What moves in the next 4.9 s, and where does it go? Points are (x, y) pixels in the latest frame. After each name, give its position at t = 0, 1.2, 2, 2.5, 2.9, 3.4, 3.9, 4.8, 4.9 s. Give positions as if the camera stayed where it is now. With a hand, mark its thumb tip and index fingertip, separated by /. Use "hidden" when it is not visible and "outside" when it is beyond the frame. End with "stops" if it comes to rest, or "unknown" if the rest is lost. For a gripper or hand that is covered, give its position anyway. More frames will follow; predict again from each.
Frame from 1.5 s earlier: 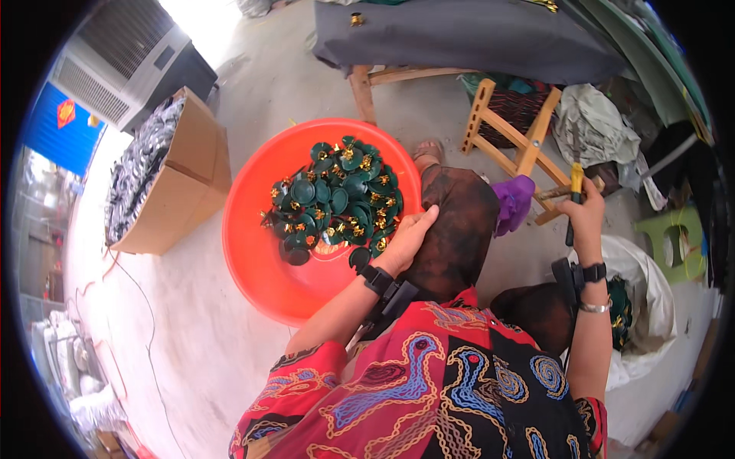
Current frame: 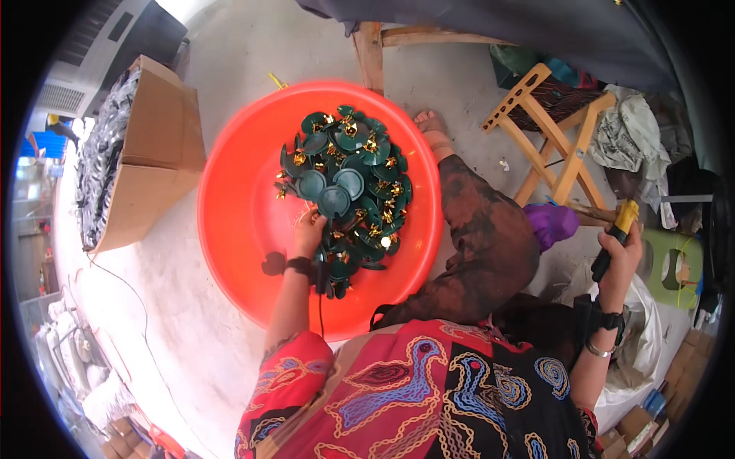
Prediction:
yellow-handled pliers: (625, 218) (647, 246) (595, 236) (664, 279) (644, 258) (640, 232) (628, 236) (650, 243) (647, 250)
short wooden stick: (590, 213) (624, 236) (620, 234) (585, 207) (584, 205) (606, 240) (594, 244) (629, 237) (634, 240)
green disc with gold fitting: hidden (470, 155) (548, 207) (567, 227) (569, 225) (611, 224) hidden hidden hidden
green disc with gold fitting: hidden hidden hidden hidden hidden hidden hidden (520, 187) (556, 206)
left hand: (321, 217)/(314, 209) (481, 159)/(472, 127) (555, 218)/(562, 197) (569, 224)/(572, 207) (569, 223)/(574, 207) (605, 239)/(615, 213) (352, 180)/(346, 165) (508, 180)/(504, 172) (547, 196)/(543, 196)
right hand: (605, 235)/(616, 210) (620, 271)/(645, 241) (592, 265)/(614, 233) (645, 302)/(681, 273) (619, 298)/(646, 262) (615, 238)/(623, 233) (602, 263)/(615, 236) (618, 273)/(647, 238) (620, 277)/(653, 241)

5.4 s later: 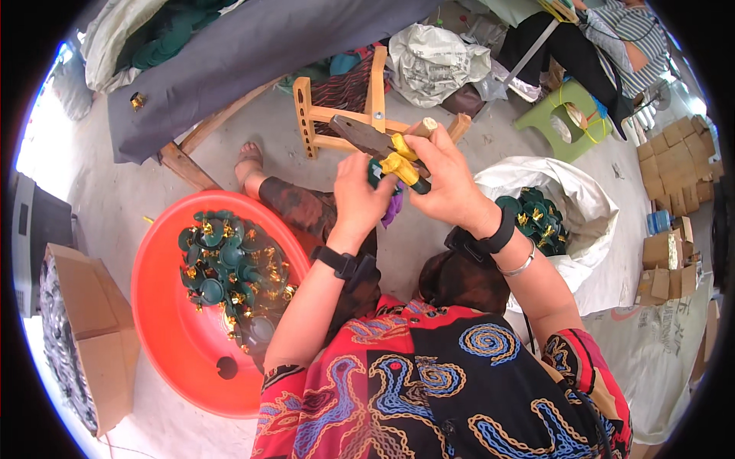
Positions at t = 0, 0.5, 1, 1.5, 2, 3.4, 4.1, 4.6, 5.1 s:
yellow-handled pliers: (396, 158) (481, 124) (403, 135) (431, 137) (429, 147) (407, 153) (584, 97) (394, 159) (439, 137)
short wooden stick: (413, 137) (400, 149) (430, 133) (422, 153) (415, 172) (428, 141) (408, 150) (409, 142) (410, 155)
green disc with gold fitting: (378, 174) (398, 179) hidden hidden hidden hidden hidden hidden hidden
green disc with gold fitting: hidden hidden hidden hidden hidden (387, 178) (400, 185) (380, 183) (554, 182)
left hand: (384, 175)/(378, 165) (396, 170)/(390, 159) (368, 177)/(363, 163) (453, 148)/(449, 104) (274, 294)/(265, 284) (374, 174)/(370, 171) (399, 174)/(394, 163) (387, 180)/(386, 167) (522, 174)/(521, 131)
right hand: (412, 182)/(403, 139) (490, 169)/(490, 124) (408, 169)/(414, 131) (416, 165)/(427, 145) (425, 187)/(423, 155) (421, 185)/(416, 140) (515, 151)/(537, 88) (409, 194)/(406, 147) (455, 155)/(440, 138)

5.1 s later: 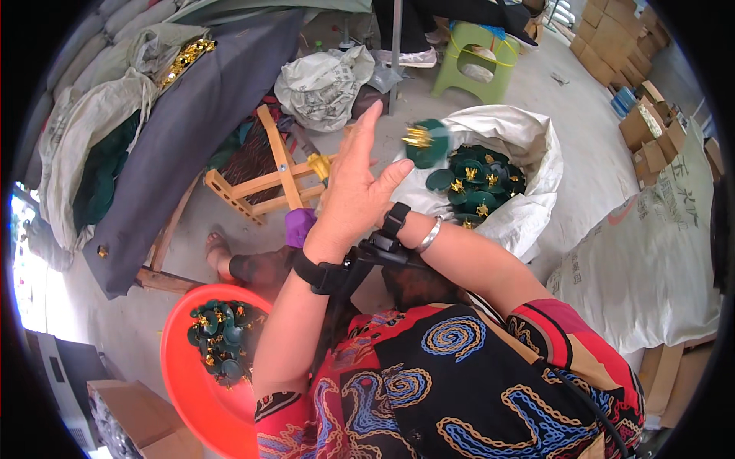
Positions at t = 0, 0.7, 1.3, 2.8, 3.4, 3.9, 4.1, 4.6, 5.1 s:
yellow-handled pliers: (317, 163) (309, 175) (331, 149) (323, 158) (333, 144) (338, 150) (317, 165) stops
short wooden stick: (297, 193) (311, 203) (320, 173) (307, 180) (354, 139) (340, 179) (320, 193) (320, 196) (302, 172)
green disc with gold fitting: hidden hidden (264, 216) (314, 210) (339, 158) hidden hidden hidden hidden
left hand: (384, 156)/(364, 118) (280, 344)/(269, 339) (268, 240)/(266, 222) (310, 209)/(300, 199) (331, 172)/(313, 146) (221, 296)/(215, 290) (249, 367)/(241, 363) (282, 379)/(276, 379) (268, 232)/(275, 225)
right hand: (335, 171)/(322, 161) (321, 213)/(311, 187) (327, 192)/(324, 158) (343, 200)/(321, 158) (329, 173)/(337, 156) (342, 187)/(335, 163) (328, 200)/(319, 175) (329, 206)/(321, 177) (317, 203)/(311, 157)

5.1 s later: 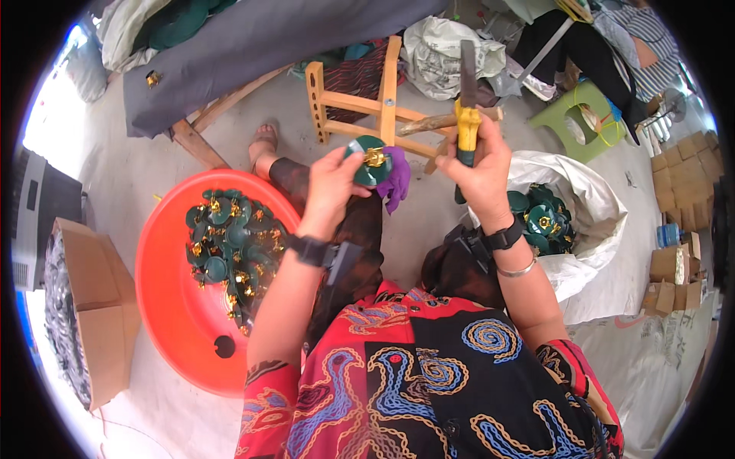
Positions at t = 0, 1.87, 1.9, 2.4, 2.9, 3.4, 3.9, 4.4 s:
yellow-handled pliers: (467, 122) (469, 117) (468, 120) (470, 129) (434, 131) (445, 133) (464, 120) (425, 134)
short wooden stick: (443, 120) hidden hidden (450, 157) (417, 160) (430, 156) (443, 134) (440, 124)
green disc with gold fitting: (370, 161) (415, 140) (456, 142) hidden hidden hidden hidden hidden
green disc with gold fitting: hidden hidden hidden hidden hidden hidden (328, 153) (396, 158)
left hand: (357, 153)/(364, 151) (401, 132)/(398, 123) (444, 138)/(441, 122) (263, 186)/(259, 175) (283, 298)/(282, 293) (282, 297)/(276, 289) (314, 170)/(315, 157) (384, 176)/(396, 164)
right hand: (441, 157)/(457, 114) (449, 139)/(463, 132) (448, 138)/(462, 129) (452, 165)/(457, 139) (431, 171)/(429, 136) (438, 175)/(437, 139) (443, 157)/(456, 125) (429, 164)/(435, 118)

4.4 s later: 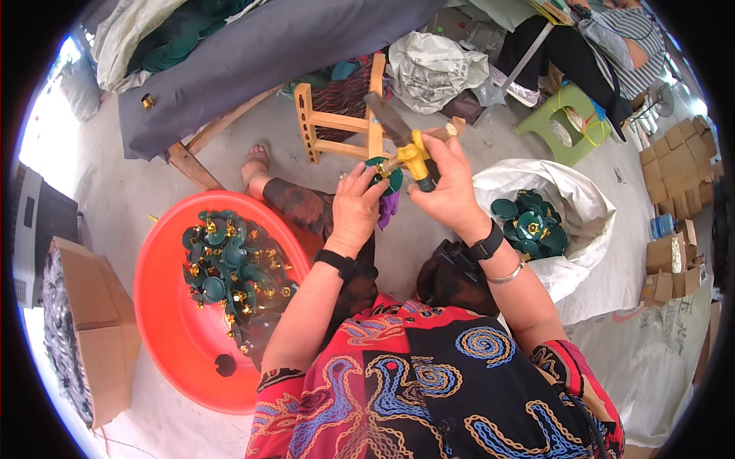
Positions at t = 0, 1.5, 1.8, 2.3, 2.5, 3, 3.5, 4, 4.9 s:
yellow-handled pliers: (411, 151) (447, 117) (409, 142) (429, 134) (421, 139) (457, 127) (413, 155) (381, 165) (450, 140)
short wooden stick: (425, 141) (425, 144) (421, 153) (413, 167) (407, 169) (431, 139) (421, 145) (402, 140) (398, 152)
green disc with gold fitting: (385, 176) (362, 174) (559, 194) hidden hidden hidden hidden hidden hidden
green disc with gold fitting: hidden hidden hidden hidden hidden (303, 213) (381, 176) (386, 178) (396, 182)
left hand: (374, 193)/(385, 181) (352, 162)/(352, 157) (536, 169)/(526, 122) (227, 333)/(225, 330) (262, 346)/(257, 336) (299, 226)/(299, 206) (376, 179)/(375, 173) (388, 179)/(386, 167) (394, 174)/(388, 165)
right hand: (416, 181)/(419, 135) (430, 148)/(443, 129) (418, 149)/(430, 128) (423, 172)/(422, 140) (419, 177)/(417, 145) (434, 165)/(444, 132) (416, 184)/(419, 139) (400, 186)/(392, 143) (460, 174)/(455, 135)

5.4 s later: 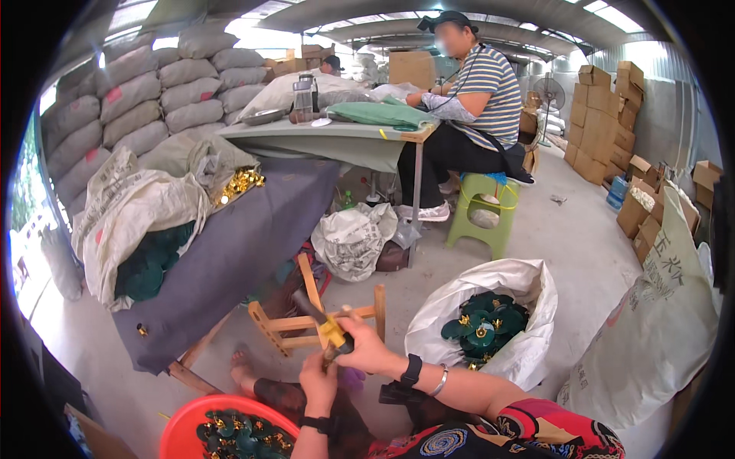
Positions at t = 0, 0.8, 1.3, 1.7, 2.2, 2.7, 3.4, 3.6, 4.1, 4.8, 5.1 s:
yellow-handled pliers: (331, 332) (349, 326) (334, 346) (340, 345) (339, 346) (338, 346) (338, 347) (350, 328) (363, 314) (327, 361) (387, 280)
short wooden stick: (335, 327) hidden hidden hidden hidden hidden hidden (352, 351) (355, 326) (329, 341) (338, 338)
left hand: (330, 363)/(326, 356) (262, 392)/(257, 383) outside outside outside outside outside outside/(226, 456) (335, 365)/(327, 355) (336, 360)/(332, 354) (339, 357)/(332, 352)
right hand: (338, 357)/(331, 324) (354, 352)/(353, 325) (344, 371)/(338, 343) (347, 371)/(344, 340) (350, 369)/(347, 346) (349, 370)/(344, 345) (349, 373)/(344, 345) (354, 355)/(355, 329) (358, 348)/(358, 318) (347, 370)/(325, 345) (381, 319)/(370, 272)

